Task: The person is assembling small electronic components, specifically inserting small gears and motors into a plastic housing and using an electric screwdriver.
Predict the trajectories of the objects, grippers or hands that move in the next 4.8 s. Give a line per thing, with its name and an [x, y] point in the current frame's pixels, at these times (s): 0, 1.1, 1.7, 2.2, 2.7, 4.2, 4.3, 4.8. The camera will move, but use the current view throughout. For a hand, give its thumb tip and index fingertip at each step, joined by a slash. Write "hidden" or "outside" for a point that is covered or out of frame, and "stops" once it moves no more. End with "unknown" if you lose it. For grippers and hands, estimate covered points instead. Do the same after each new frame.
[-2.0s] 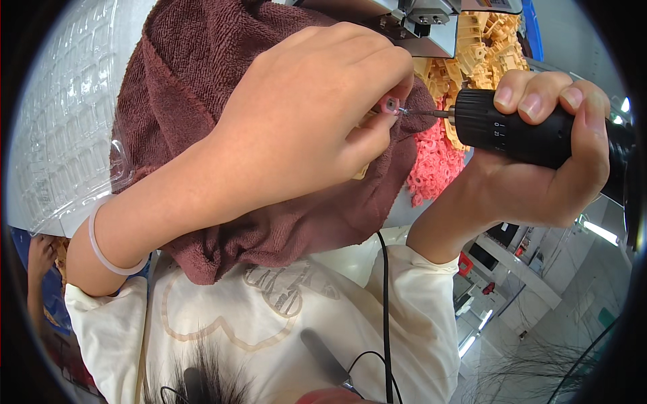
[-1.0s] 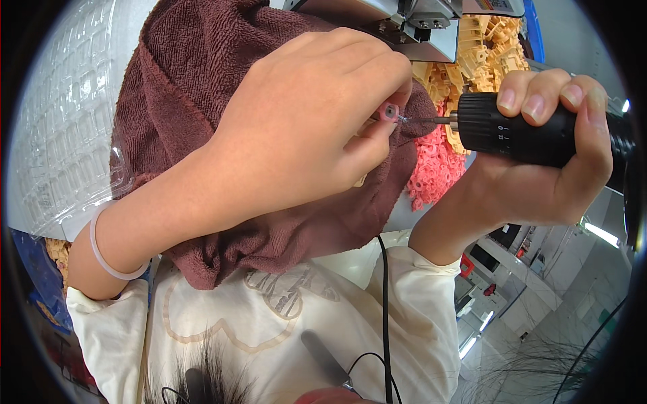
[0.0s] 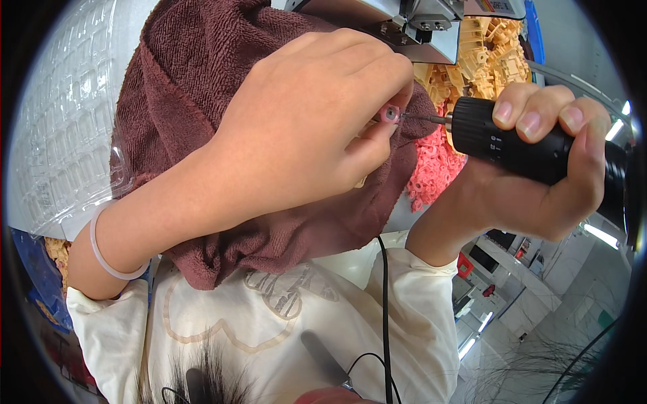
black electric screwdriver: [536, 147] [530, 174] [538, 162] [532, 159] hidden [545, 27] [547, 29] [551, 29]
beige plastic housing: [369, 136] hidden [382, 123] [371, 126] [358, 130] [382, 119] [384, 119] [376, 128]
right hand: [591, 144]/[566, 107] [596, 193]/[574, 146] [603, 182]/[585, 140] [597, 179]/[583, 142] unknown

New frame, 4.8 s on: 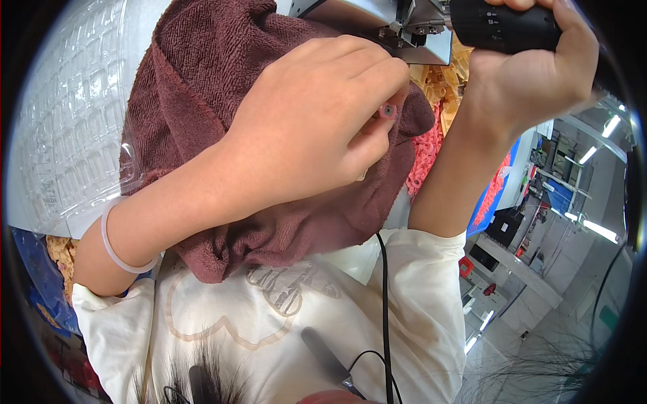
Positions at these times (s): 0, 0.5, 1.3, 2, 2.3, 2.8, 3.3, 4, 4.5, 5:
black electric screwdriver: [526, 27] [569, 148] [530, 127] [530, 148] [529, 151] [525, 139] [551, 234] [524, 217] [498, 140] [516, 122]
beige plastic housing: [372, 123] [384, 120] [396, 118] [408, 118] [412, 120] [411, 117] [367, 177] hidden hidden hidden
left hand: [373, 111]/[384, 96] [382, 112]/[393, 93] [395, 120]/[413, 78] [404, 119]/[419, 87] [404, 121]/[424, 87] [404, 121]/[430, 81] [362, 169]/[395, 123] unknown

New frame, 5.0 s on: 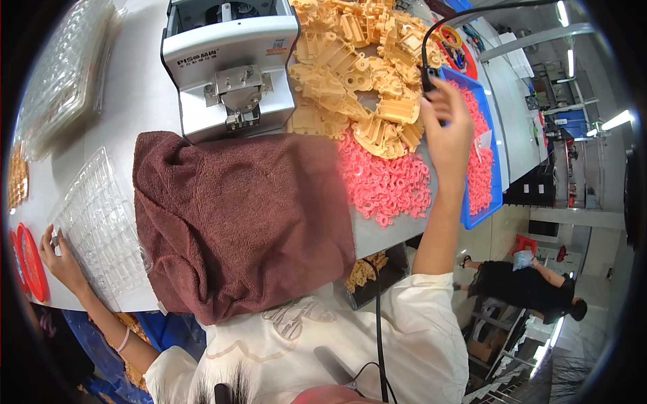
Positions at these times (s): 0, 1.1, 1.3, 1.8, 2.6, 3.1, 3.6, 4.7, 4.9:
black electric screwdriver: [430, 89] [431, 116] stops
beige plastic housing: hidden [242, 207] [242, 207] [242, 207] [262, 203] [271, 209] [252, 227] [250, 206] [249, 206]
small grey motor: [55, 240] [171, 173] [176, 166] [189, 150] [241, 162] hidden hidden [260, 175] [262, 174]
pink plastic ring bracket: hidden hidden hidden hidden hidden hidden hidden [378, 148] [277, 160]
left hand: [56, 233]/[49, 227] [162, 190]/[161, 160] [243, 179]/[249, 155] [190, 164]/[189, 137] [237, 181]/[230, 151] [259, 191]/[257, 172] [253, 253]/[272, 188] [262, 233]/[252, 156] [263, 230]/[247, 153]
right hand: [412, 104]/[429, 83] [264, 164]/[258, 132] [318, 182]/[309, 156] [268, 233]/[248, 197] [278, 226]/[281, 182] [278, 227]/[285, 188] [283, 233]/[276, 213] [380, 149]/[377, 142] [297, 166]/[287, 158]

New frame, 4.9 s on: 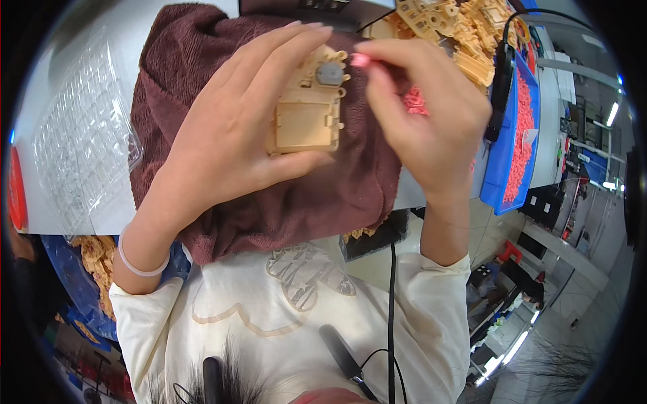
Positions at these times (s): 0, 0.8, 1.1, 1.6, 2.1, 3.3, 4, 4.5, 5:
black electric screwdriver: [500, 93] [500, 93] [500, 93] [500, 93] [500, 82] outside outside [521, 29] [494, 52]
beige plastic housing: [307, 106] [312, 118] [311, 121] [308, 108] [312, 115] [318, 108] stops
small grey motor: [330, 74] [343, 76] [342, 83] [332, 80] hidden [344, 82] stops
pink plastic ring bracket: [360, 61] [339, 78] [339, 85] [331, 80] [339, 82] [342, 83] stops
left hand: [308, 146]/[329, 36] [314, 153]/[336, 44] [310, 153]/[334, 46] [313, 161]/[330, 43] [329, 75]/[328, 59] [335, 90]/[335, 67] stops
right hand: [382, 77]/[378, 61] [332, 91]/[344, 63] [324, 103]/[346, 78] [357, 100]/[383, 62] [488, 97]/[515, 93] unknown

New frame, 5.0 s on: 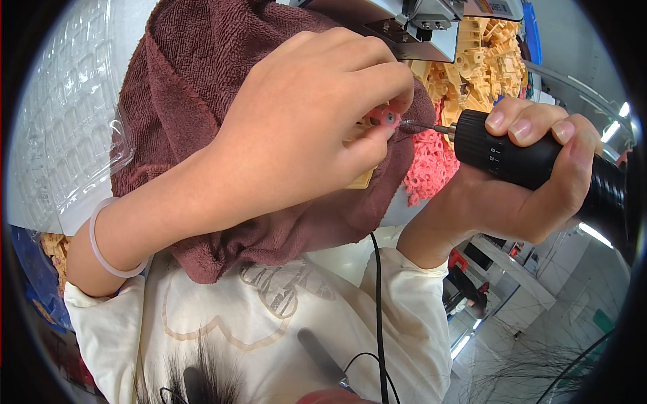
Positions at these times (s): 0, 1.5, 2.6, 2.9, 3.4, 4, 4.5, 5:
black electric screwdriver: [536, 162] [533, 158] [519, 175] [519, 172] [554, 51] [536, 40] [537, 34] [596, 149]
left hand: [373, 124]/[382, 102] [376, 123]/[384, 104] [381, 125]/[397, 107] [370, 128]/[382, 106] [376, 127]/[385, 109] [369, 133]/[380, 112] [368, 130]/[376, 111] [374, 126]/[377, 102]
right hand: [589, 166]/[568, 130] [580, 168]/[558, 130] [573, 184]/[549, 152] [572, 170]/[549, 143] unknown

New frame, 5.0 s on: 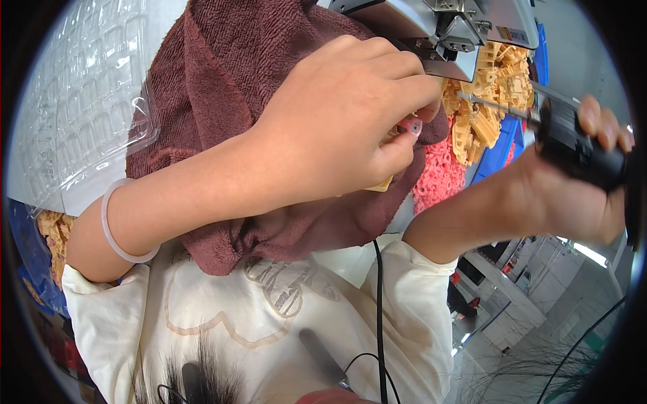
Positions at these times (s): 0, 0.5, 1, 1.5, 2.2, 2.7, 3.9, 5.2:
black electric screwdriver: [591, 160] [549, 154] [542, 150] [533, 167] [507, 160] [554, 222] [498, 234] [489, 214]
clear plastic tray: [86, 101] [86, 101] [86, 101] [86, 101] [86, 101] [86, 101] [106, 43] hidden
left hand: [404, 128]/[410, 107] [412, 126]/[419, 106] [404, 127]/[418, 101] [407, 125]/[418, 100] [393, 124]/[403, 101] [402, 135]/[423, 98] unknown
right hand: [626, 157]/[608, 122] [602, 165]/[579, 129] [594, 164]/[570, 125] [580, 186]/[570, 137] [567, 202]/[553, 139] [571, 230]/[591, 194] [494, 221]/[491, 217] [483, 202]/[485, 202]

